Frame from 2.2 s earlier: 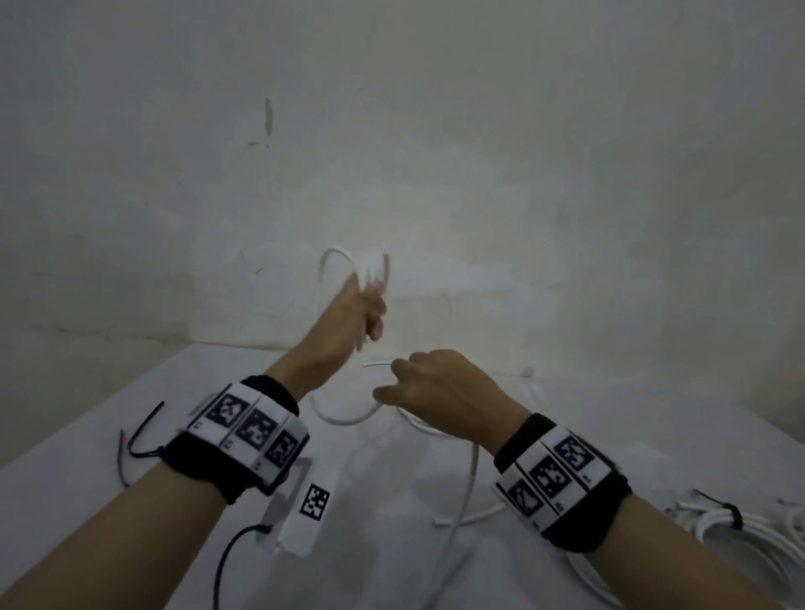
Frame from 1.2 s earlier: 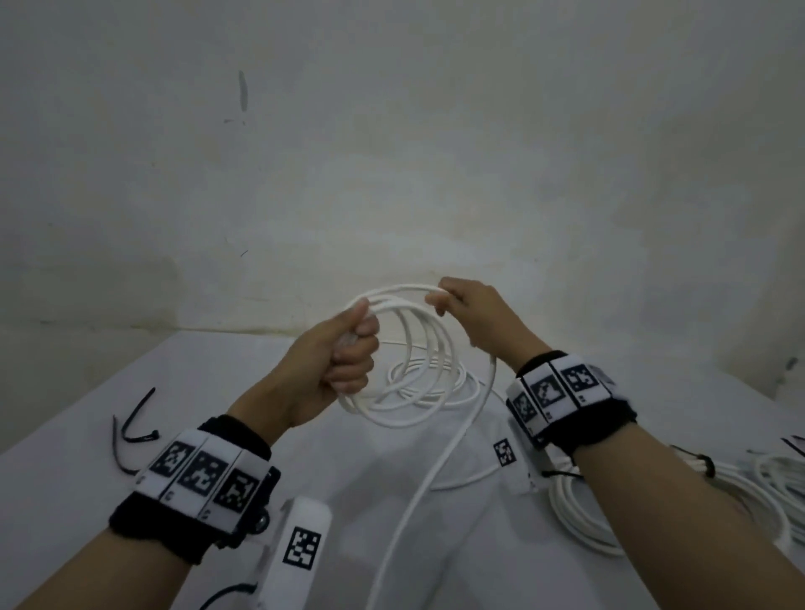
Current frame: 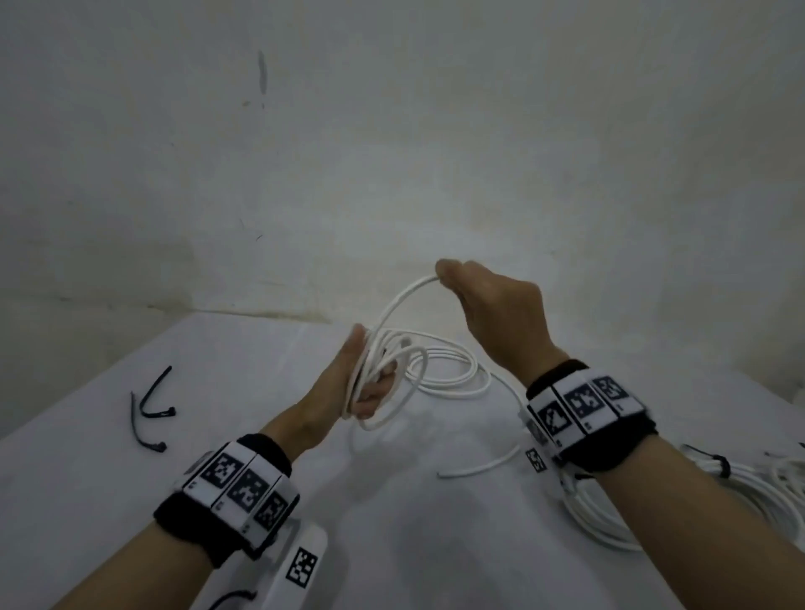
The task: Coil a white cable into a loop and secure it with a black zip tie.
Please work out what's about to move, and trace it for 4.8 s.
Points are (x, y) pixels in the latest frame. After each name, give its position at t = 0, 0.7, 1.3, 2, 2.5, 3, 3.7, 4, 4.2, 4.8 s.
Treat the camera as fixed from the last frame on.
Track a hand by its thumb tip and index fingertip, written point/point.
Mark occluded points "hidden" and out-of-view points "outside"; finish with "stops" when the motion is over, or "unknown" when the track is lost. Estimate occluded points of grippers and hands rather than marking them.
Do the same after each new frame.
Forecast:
white cable: (387, 365) (377, 311) (367, 348) (387, 452) (388, 456) (399, 419) (406, 412) (396, 418) (385, 433) (361, 464)
left hand: (374, 317)/(385, 378) (321, 262)/(340, 301) (389, 337)/(375, 378) (381, 362)/(383, 404) (396, 357)/(390, 407) (373, 378)/(393, 350) (399, 363)/(397, 368) (391, 376)/(404, 338) (386, 386)/(388, 377) (376, 414)/(358, 415)
right hand: (449, 276)/(440, 267) (430, 378)/(417, 367) (372, 394)/(368, 404) (387, 386)/(367, 367) (398, 414)/(402, 388) (423, 396)/(427, 369) (425, 391)/(437, 359) (434, 401)/(428, 360) (416, 410)/(412, 381) (371, 429)/(386, 411)

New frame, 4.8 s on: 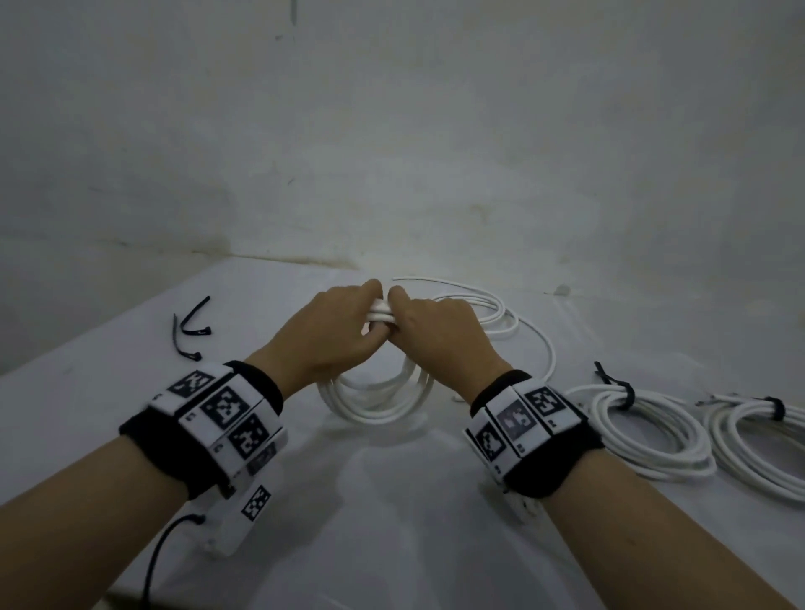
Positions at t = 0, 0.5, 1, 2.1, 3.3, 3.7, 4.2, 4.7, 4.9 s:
white cable: (375, 370) (210, 315) (110, 283) (433, 334) (454, 346) (454, 352) stops
black zip tie: (177, 343) hidden hidden (463, 310) (495, 308) (500, 330) (488, 316) (490, 308) (491, 308)
left hand: (389, 317)/(373, 320) (194, 233)/(199, 270) (66, 196)/(88, 236) (435, 251)/(438, 258) (489, 278)/(470, 254) (482, 302)/(468, 269) (461, 305)/(470, 325) (464, 301)/(474, 314) (463, 300)/(474, 312)
right hand: (387, 343)/(402, 325) (239, 250)/(250, 279) (184, 340)/(192, 338) (446, 325)/(434, 304) (467, 310)/(482, 297) (471, 327)/(470, 301) (457, 329)/(466, 314) (487, 290)/(489, 274) (497, 285)/(524, 265)

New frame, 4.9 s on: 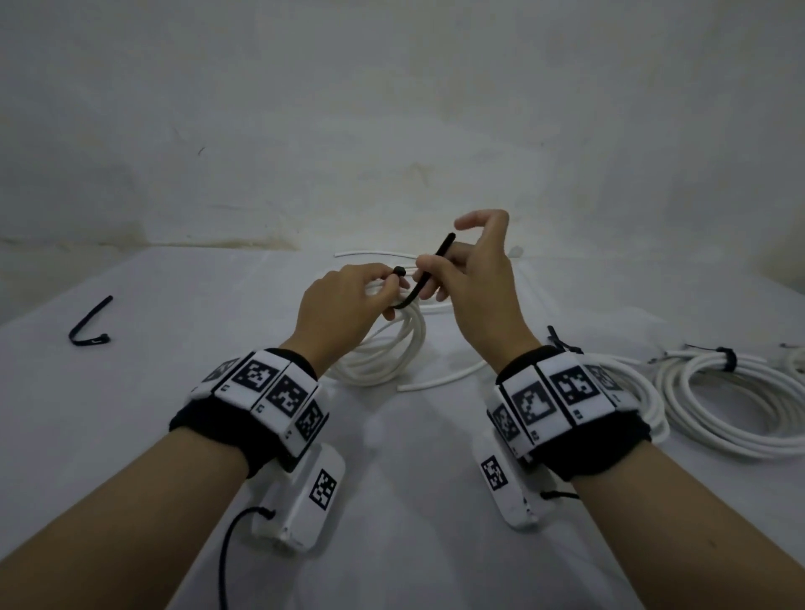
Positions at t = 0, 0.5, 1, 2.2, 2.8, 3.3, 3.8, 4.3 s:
white cable: (381, 340) (384, 342) (379, 343) (332, 322) (304, 300) (320, 288) (402, 291) (562, 293)
black zip tie: (420, 282) (406, 298) (401, 298) (360, 261) (349, 233) (360, 226) (410, 212) (528, 240)
left hand: (392, 275)/(407, 287) (396, 270)/(400, 275) (399, 272)/(401, 277) (344, 238)/(366, 268) (338, 229)/(334, 260) (383, 243)/(357, 208) (431, 229)/(412, 210) (550, 267)/(507, 237)
right hand: (425, 254)/(453, 228) (402, 273)/(411, 261) (403, 272)/(410, 277) (338, 218)/(355, 230) (342, 176)/(355, 186) (364, 162)/(367, 175) (407, 139)/(396, 172) (559, 243)/(577, 257)

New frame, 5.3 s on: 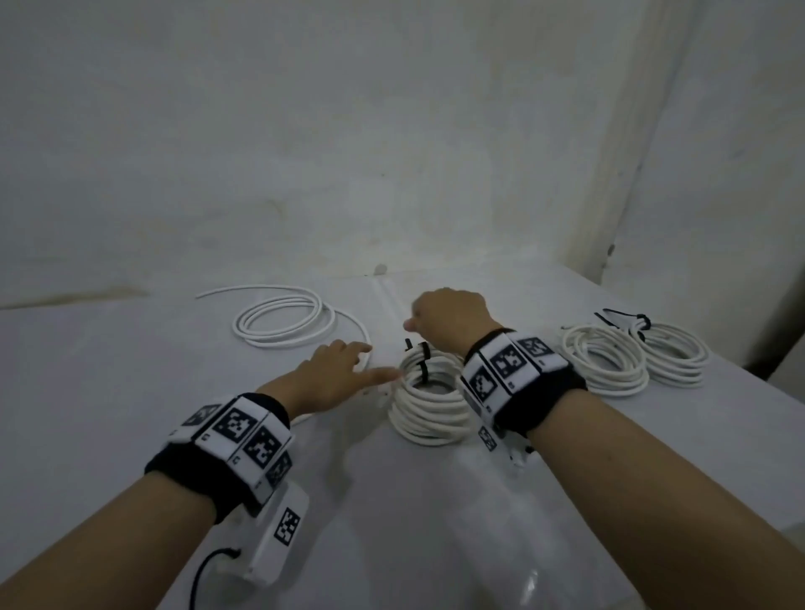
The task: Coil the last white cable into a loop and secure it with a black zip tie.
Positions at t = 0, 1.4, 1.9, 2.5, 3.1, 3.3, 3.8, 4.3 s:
white cable: (284, 319) (154, 304) (152, 282) (108, 270) (186, 332) (186, 344) (206, 397) outside
left hand: (405, 379)/(371, 343) (86, 290)/(120, 307) (97, 266)/(136, 270) outside (121, 278)/(118, 308) (129, 264)/(128, 287) (69, 235)/(133, 245) outside
right hand: (404, 321)/(419, 323) (226, 102)/(223, 131) (138, 272)/(138, 292) (245, 289)/(270, 313) (214, 243)/(210, 248) (134, 208)/(119, 221) (121, 305)/(71, 255) (182, 345)/(228, 358)

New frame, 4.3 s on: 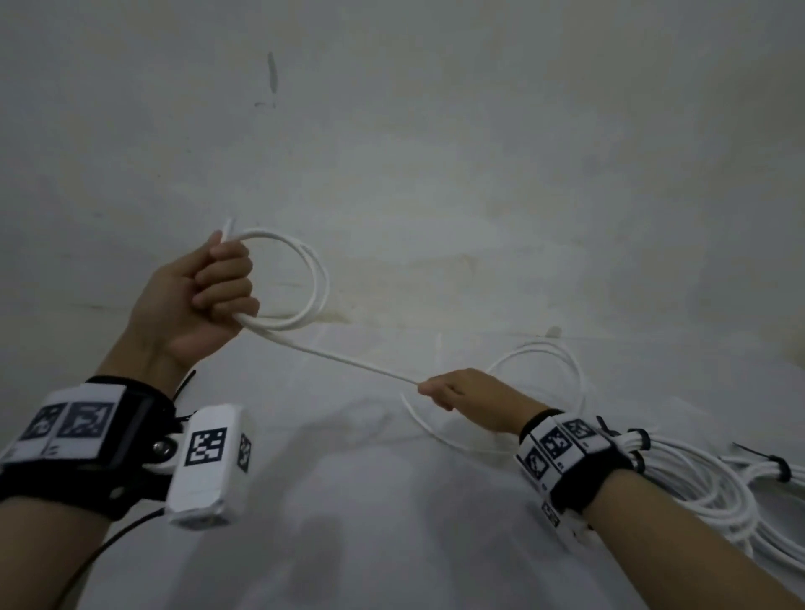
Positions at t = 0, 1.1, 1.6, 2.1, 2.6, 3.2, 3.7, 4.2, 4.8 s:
white cable: (287, 292) (358, 329) (336, 312) (372, 345) (365, 340) (277, 336) (373, 377) (349, 333) (262, 376)
left hand: (250, 255)/(272, 267) (315, 259)/(334, 281) (276, 261)/(285, 288) (351, 278)/(345, 306) (314, 273)/(326, 310) (245, 283)/(272, 308) (322, 302)/(385, 360) (304, 291)/(321, 309) (247, 307)/(253, 334)
right hand: (417, 383)/(450, 403) (351, 344)/(354, 357) (359, 389)/(374, 414) (420, 270)/(362, 296) (400, 290)/(382, 321) (436, 352)/(479, 364) (375, 304)/(364, 308) (332, 376)/(351, 373) (434, 360)/(478, 379)

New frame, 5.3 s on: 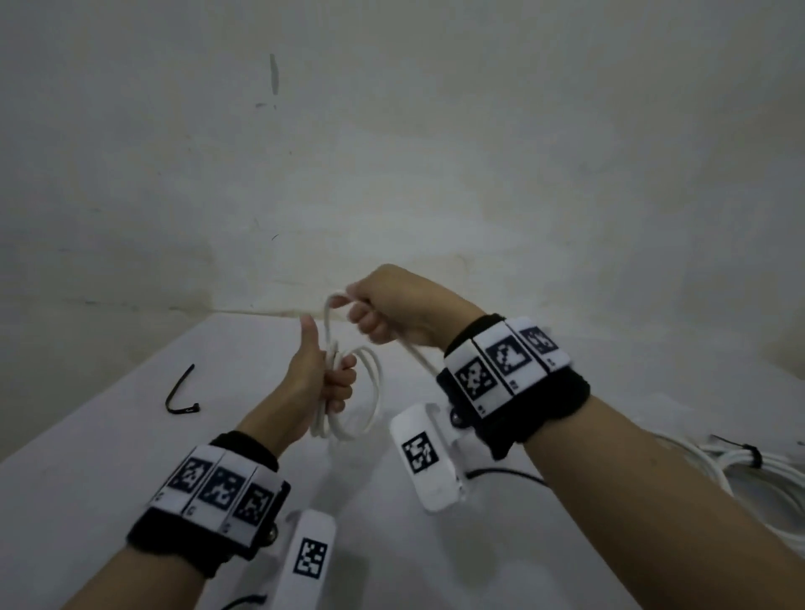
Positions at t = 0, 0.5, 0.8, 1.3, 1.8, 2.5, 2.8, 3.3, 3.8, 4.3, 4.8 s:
white cable: (348, 384) (332, 319) (278, 299) (355, 394) (359, 440) (364, 432) (340, 381) (307, 356) (333, 354) (344, 435) (357, 438)
left hand: (307, 306)/(348, 362) (308, 292)/(308, 307) (249, 277)/(263, 288) (321, 308)/(349, 356) (317, 327)/(372, 393) (357, 362)/(356, 388) (328, 311)/(336, 345) (260, 302)/(299, 321) (283, 311)/(326, 340) (320, 323)/(330, 403) (342, 372)/(339, 374)
right hand: (353, 293)/(336, 308) (305, 361)/(313, 356) (365, 402)/(382, 422) (427, 317)/(432, 298) (352, 366)/(317, 355) (362, 381)/(339, 355) (377, 387)/(372, 357) (380, 403)/(369, 401) (331, 382)/(350, 392) (342, 383)/(308, 347) (364, 389)/(362, 376)

